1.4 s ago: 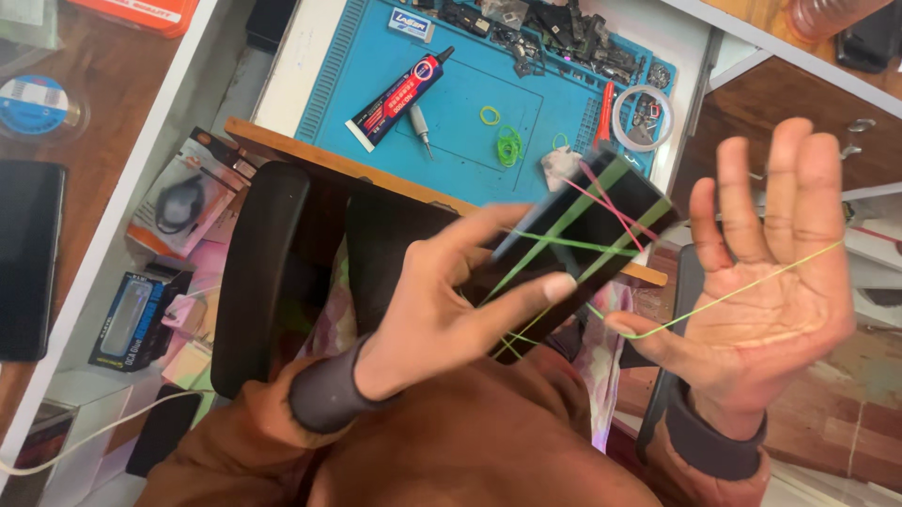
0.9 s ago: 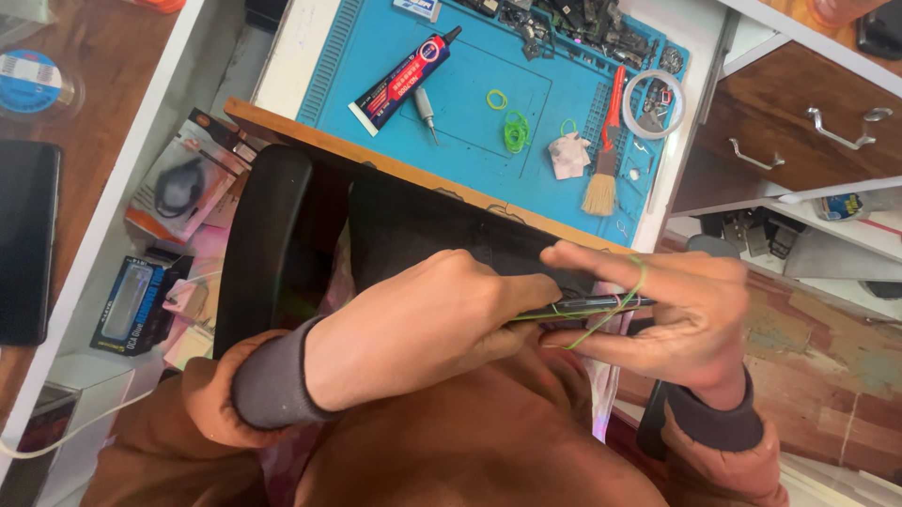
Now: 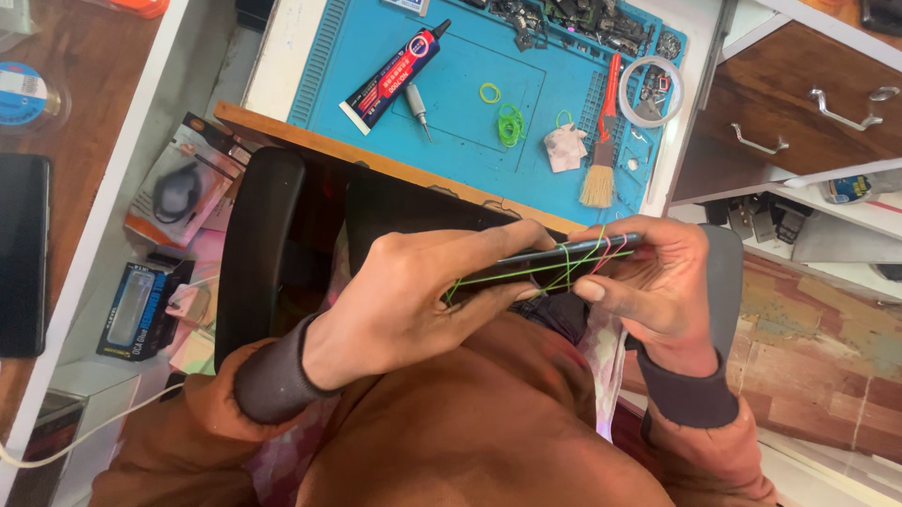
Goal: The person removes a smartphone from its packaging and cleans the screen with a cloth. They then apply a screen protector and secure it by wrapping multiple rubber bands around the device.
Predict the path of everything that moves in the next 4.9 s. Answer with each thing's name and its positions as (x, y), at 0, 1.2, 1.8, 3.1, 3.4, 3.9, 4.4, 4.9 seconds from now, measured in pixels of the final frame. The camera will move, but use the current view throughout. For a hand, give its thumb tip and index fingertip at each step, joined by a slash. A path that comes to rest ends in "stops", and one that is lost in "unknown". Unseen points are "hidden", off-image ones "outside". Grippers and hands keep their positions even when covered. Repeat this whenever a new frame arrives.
black smartphone: (543, 266) (507, 241) (510, 238) (513, 257) (502, 282) (500, 282) (494, 281) (506, 267)
green rubber band: (567, 263) (539, 230) (539, 223) (531, 246) (517, 268) (521, 266) (513, 263) (527, 259)
left hand: (524, 295)/(542, 233) (500, 248)/(503, 187) (506, 247)/(512, 170) (498, 227)/(511, 175) (509, 235)/(495, 198) (500, 220)/(473, 201) (496, 207)/(485, 200) (520, 234)/(496, 194)
right hand: (584, 286)/(588, 243) (586, 279)/(613, 171) (582, 275)/(610, 167) (574, 271)/(586, 182) (578, 275)/(569, 201) (568, 264)/(554, 191) (552, 269)/(554, 196) (556, 272)/(568, 171)

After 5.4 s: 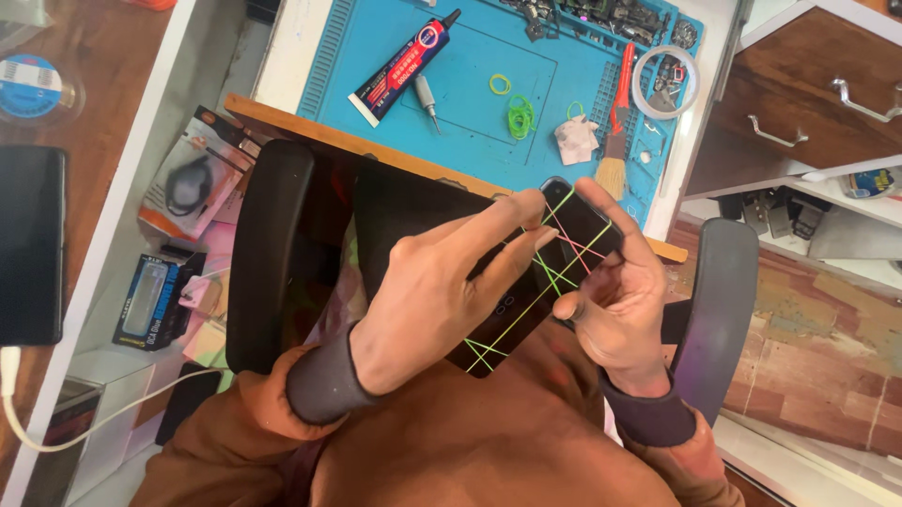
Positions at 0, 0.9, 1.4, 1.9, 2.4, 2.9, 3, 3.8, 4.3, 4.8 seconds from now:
black smartphone: (533, 277) (547, 274) (547, 277) (551, 282) (572, 283) (576, 281) (575, 275) (583, 266) (581, 266) (578, 254)
green rubber band: (548, 272) (564, 263) (566, 271) (565, 283) (579, 275) (586, 271) (587, 270) (598, 263) (594, 264) (583, 259)
left hand: (542, 244)/(536, 201) (558, 281)/(548, 183) (564, 268)/(553, 184) (568, 258)/(545, 229) (576, 297)/(582, 235) (577, 293)/(569, 253) (574, 291)/(563, 253) (566, 282)/(550, 250) (559, 282)/(539, 260) (564, 284)/(536, 187)
right hand: (560, 310)/(589, 185) (580, 296)/(620, 188) (580, 303)/(614, 195) (577, 312)/(618, 208) (599, 307)/(652, 221) (594, 293)/(646, 205) (593, 292)/(644, 206) (604, 285)/(664, 206) (604, 288)/(662, 209) (591, 282)/(645, 194)

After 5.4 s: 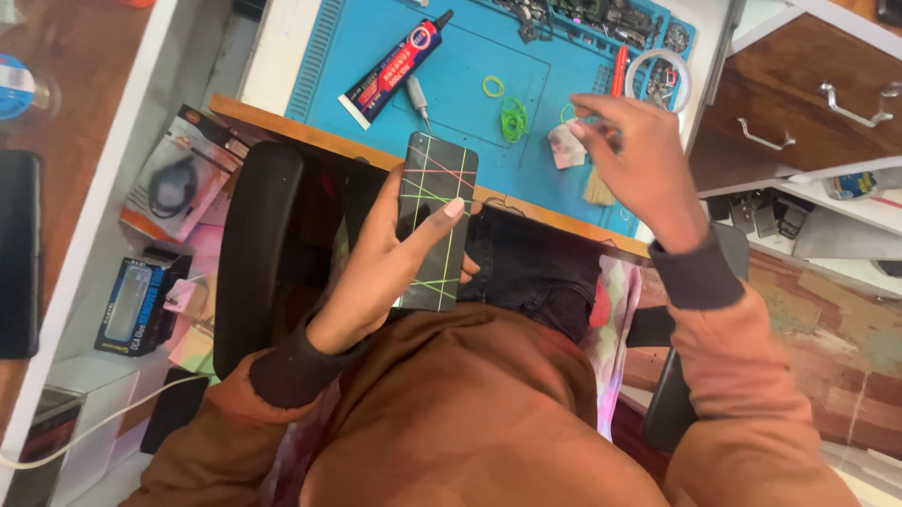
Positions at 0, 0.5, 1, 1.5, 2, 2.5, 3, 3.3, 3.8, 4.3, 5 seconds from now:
black smartphone: (434, 221) (420, 196) (449, 106) (434, 131) (431, 116) (450, 117) (453, 119) (449, 119) (420, 110) (462, 130) (559, 226)
green rubber band: (434, 197) (420, 174) (447, 109) (429, 113) (429, 103) (449, 105) (437, 104) (430, 103) (417, 102) (457, 110) hidden
yellow-green rubber band: (493, 87) (486, 73) (508, 125) (491, 155) (478, 129) (495, 150) (509, 168) stops
green rubber band: hidden hidden hidden hidden hidden hidden (523, 112) (531, 100) (527, 178) (583, 189) (587, 244)
left hand: (456, 208)/(442, 161) (453, 193)/(390, 92) (514, 152)/(500, 130) (490, 147)/(487, 148) (486, 139)/(474, 135) (497, 144)/(486, 137) (500, 143)/(493, 130) (503, 136)/(494, 115) (468, 149)/(455, 142) (483, 143)/(497, 125) (500, 242)/(603, 212)
right hand: (573, 130)/(572, 98) (502, 89)/(507, 83) (541, 129)/(529, 138) (556, 120)/(563, 119) (538, 136)/(543, 121) (519, 136)/(528, 127) (529, 109)/(530, 99) (537, 107)/(540, 98) (585, 173)/(565, 169) (541, 234)/(579, 127) (567, 247)/(566, 210)

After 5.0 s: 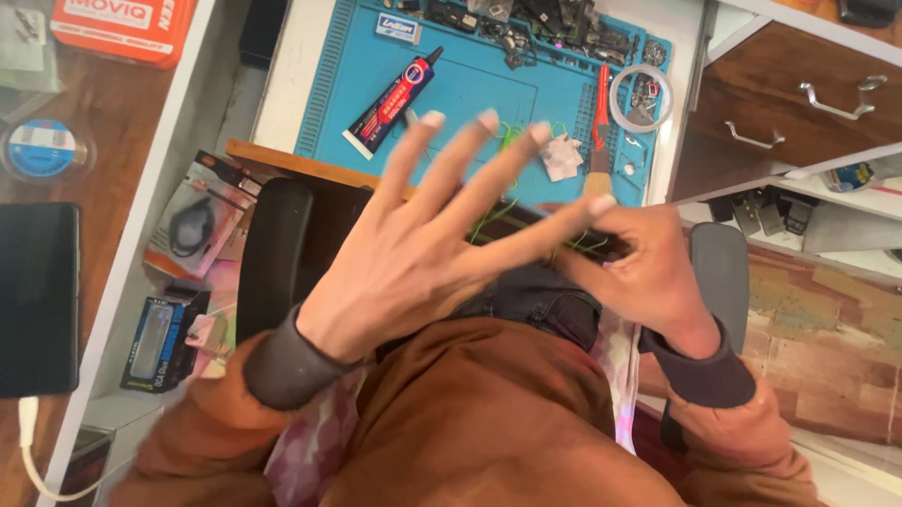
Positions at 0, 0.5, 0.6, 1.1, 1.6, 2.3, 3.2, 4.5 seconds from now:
black smartphone: (543, 232) (488, 246) (488, 250) (464, 243) (493, 253) (461, 266) (493, 193) (681, 170)
green rubber band: (571, 246) (509, 240) (502, 262) (535, 270) (524, 262) (475, 264) (515, 195) hidden
left hand: (488, 252)/(574, 213) (476, 242)/(506, 214) (470, 256)/(477, 219) (492, 282)/(486, 227) (500, 286)/(473, 226) (452, 301)/(479, 215) (481, 265)/(373, 104) (510, 192)/(514, 128)
right hand: (553, 251)/(547, 217) (517, 296)/(505, 218) (518, 317)/(505, 229) (648, 304)/(632, 277) (477, 290)/(547, 143) (523, 247)/(502, 230) (585, 213)/(568, 178) (625, 264)/(641, 156)

